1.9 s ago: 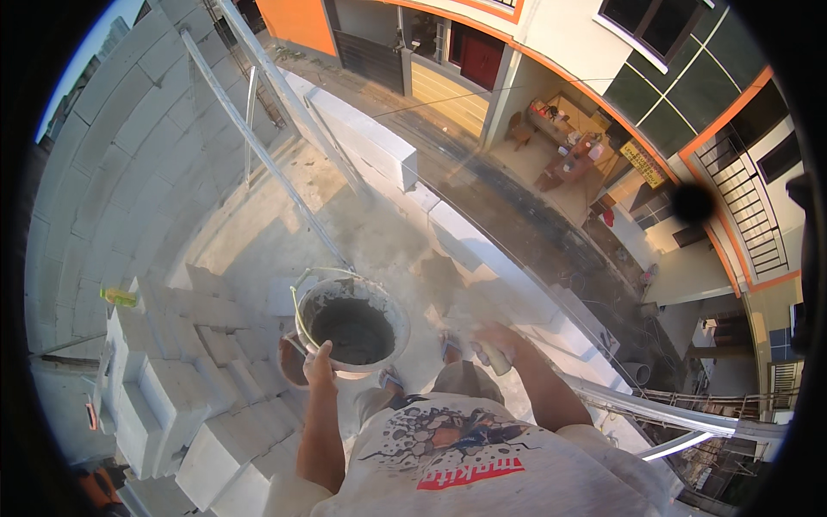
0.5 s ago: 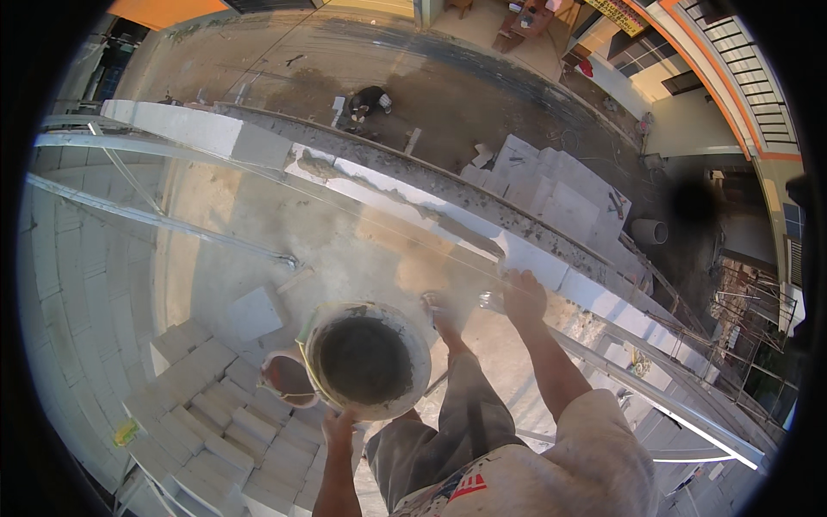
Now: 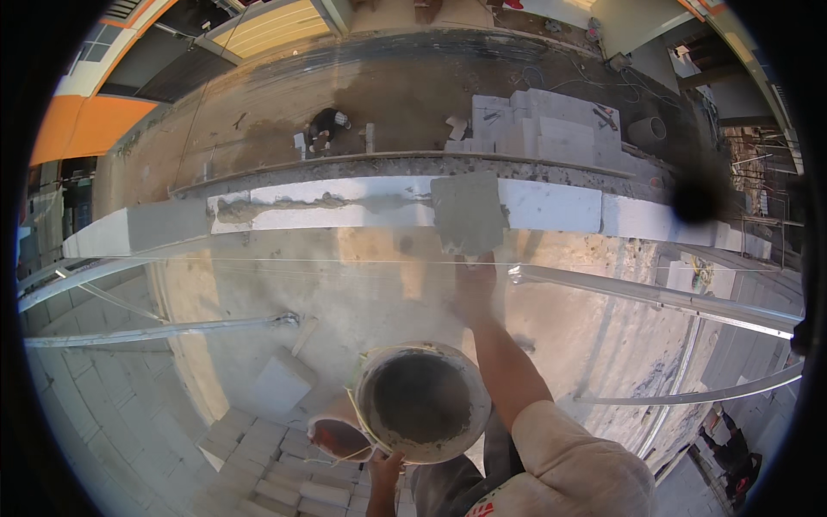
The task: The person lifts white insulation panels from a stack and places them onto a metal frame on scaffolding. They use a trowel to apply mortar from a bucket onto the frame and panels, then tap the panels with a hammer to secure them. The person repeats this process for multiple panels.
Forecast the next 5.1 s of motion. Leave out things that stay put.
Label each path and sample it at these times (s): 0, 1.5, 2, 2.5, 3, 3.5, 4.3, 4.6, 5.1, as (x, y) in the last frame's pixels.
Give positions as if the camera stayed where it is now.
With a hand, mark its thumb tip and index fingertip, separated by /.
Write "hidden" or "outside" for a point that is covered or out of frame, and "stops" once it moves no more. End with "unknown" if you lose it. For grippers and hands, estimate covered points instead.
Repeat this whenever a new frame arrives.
white mortar bucket with yellow handle: (421, 402) (325, 402) (273, 387) (377, 373) (418, 383) (375, 376) (319, 396) (335, 389) (385, 385)
wide-bladed mortar trowel: (470, 235) (248, 259) (346, 252) (479, 258) (536, 282) (508, 233) (331, 268) (459, 261) (437, 210)
left hand: (400, 452)/(397, 450) (308, 436)/(306, 430) (265, 429)/(263, 422) (340, 419)/(336, 412) (375, 418)/(363, 408) (344, 414)/(332, 408) (304, 434)/(300, 427) (313, 430)/(303, 423) (351, 427)/(350, 419)
right hand: (455, 257)/(472, 246) (236, 302)/(247, 303) (328, 301)/(343, 301) (458, 307)/(465, 308) (514, 333)/(514, 334) (481, 268)/(481, 279) (355, 306)/(364, 307) (485, 342)/(490, 320) (444, 241)/(449, 221)

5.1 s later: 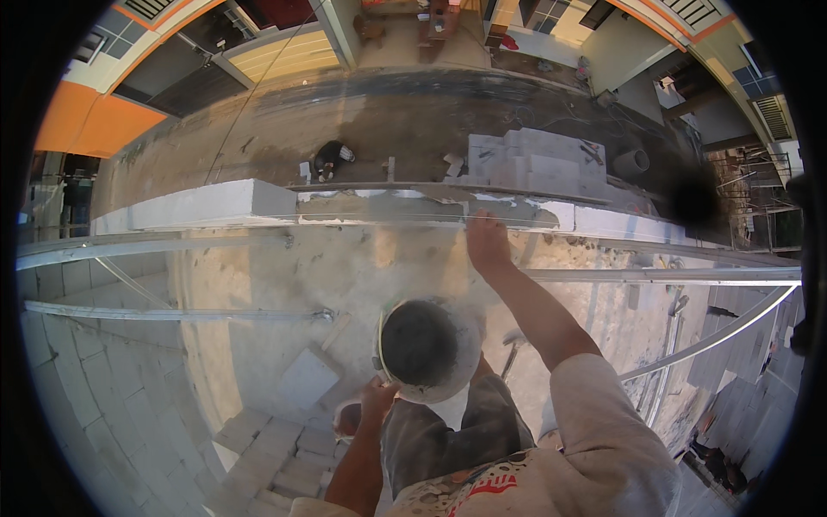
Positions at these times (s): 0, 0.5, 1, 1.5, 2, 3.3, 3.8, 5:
white mortar bucket with yellow handle: (426, 348) (320, 379) (208, 451) (217, 435) (224, 441) (276, 390) (400, 382) (454, 340)
wide-bladed mortar trowel: (473, 215) (394, 362) (223, 387) (288, 441) (278, 412) (498, 119) (415, 198) (481, 212)
left hand: (399, 383)/(395, 380) (299, 403)/(300, 402) (172, 447)/(179, 451) (176, 420)/(179, 418) (189, 435)/(191, 435) (279, 428)/(281, 422) (399, 432)/(401, 429) (457, 388)/(453, 396)
right hand: (477, 233)/(480, 221) (445, 393)/(436, 371) (270, 410)/(269, 402) (316, 467)/(309, 440) (344, 462)/(334, 427) (575, 228)/(556, 191) (450, 228)/(445, 211) (503, 245)/(503, 231)

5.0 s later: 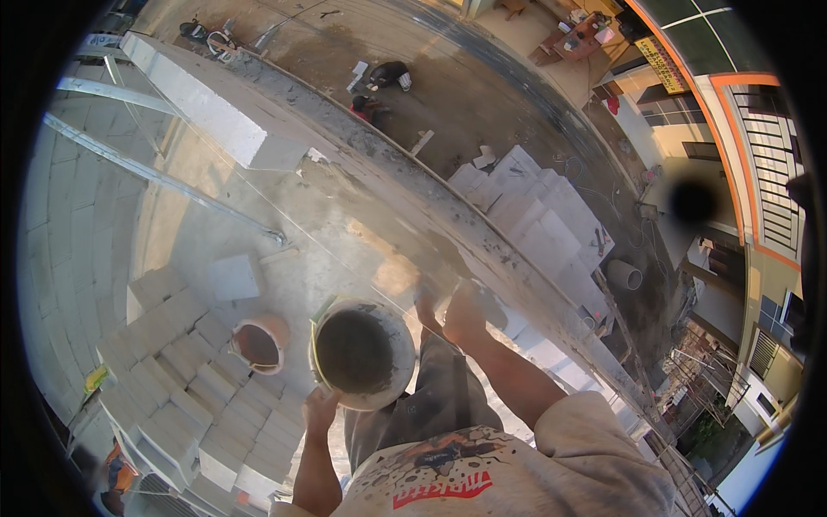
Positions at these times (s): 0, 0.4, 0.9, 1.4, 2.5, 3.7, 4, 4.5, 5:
white mortar bucket with yellow handle: (360, 353) (375, 342) (360, 353) (375, 354) (323, 332) (161, 346) (186, 323) (196, 302) (198, 267)
wide-bladed mortar trowel: (455, 271) (478, 297) (376, 169) (406, 215) (502, 255) (181, 353) (285, 302) (303, 198) (266, 227)
left hand: (339, 392)/(333, 392) (350, 384)/(343, 384) (346, 395)/(340, 399) (356, 395)/(348, 397) (299, 374)/(298, 370) (154, 364)/(165, 368) (167, 342)/(172, 346) (170, 332)/(172, 333) (172, 290)/(171, 292)
right hand: (450, 311)/(459, 299) (487, 325)/(501, 311) (389, 207)/(402, 197) (419, 229)/(437, 224) (515, 294)/(529, 287) (217, 408)/(230, 376) (293, 351)/(313, 338) (251, 217)/(271, 211) (234, 257)/(254, 249)

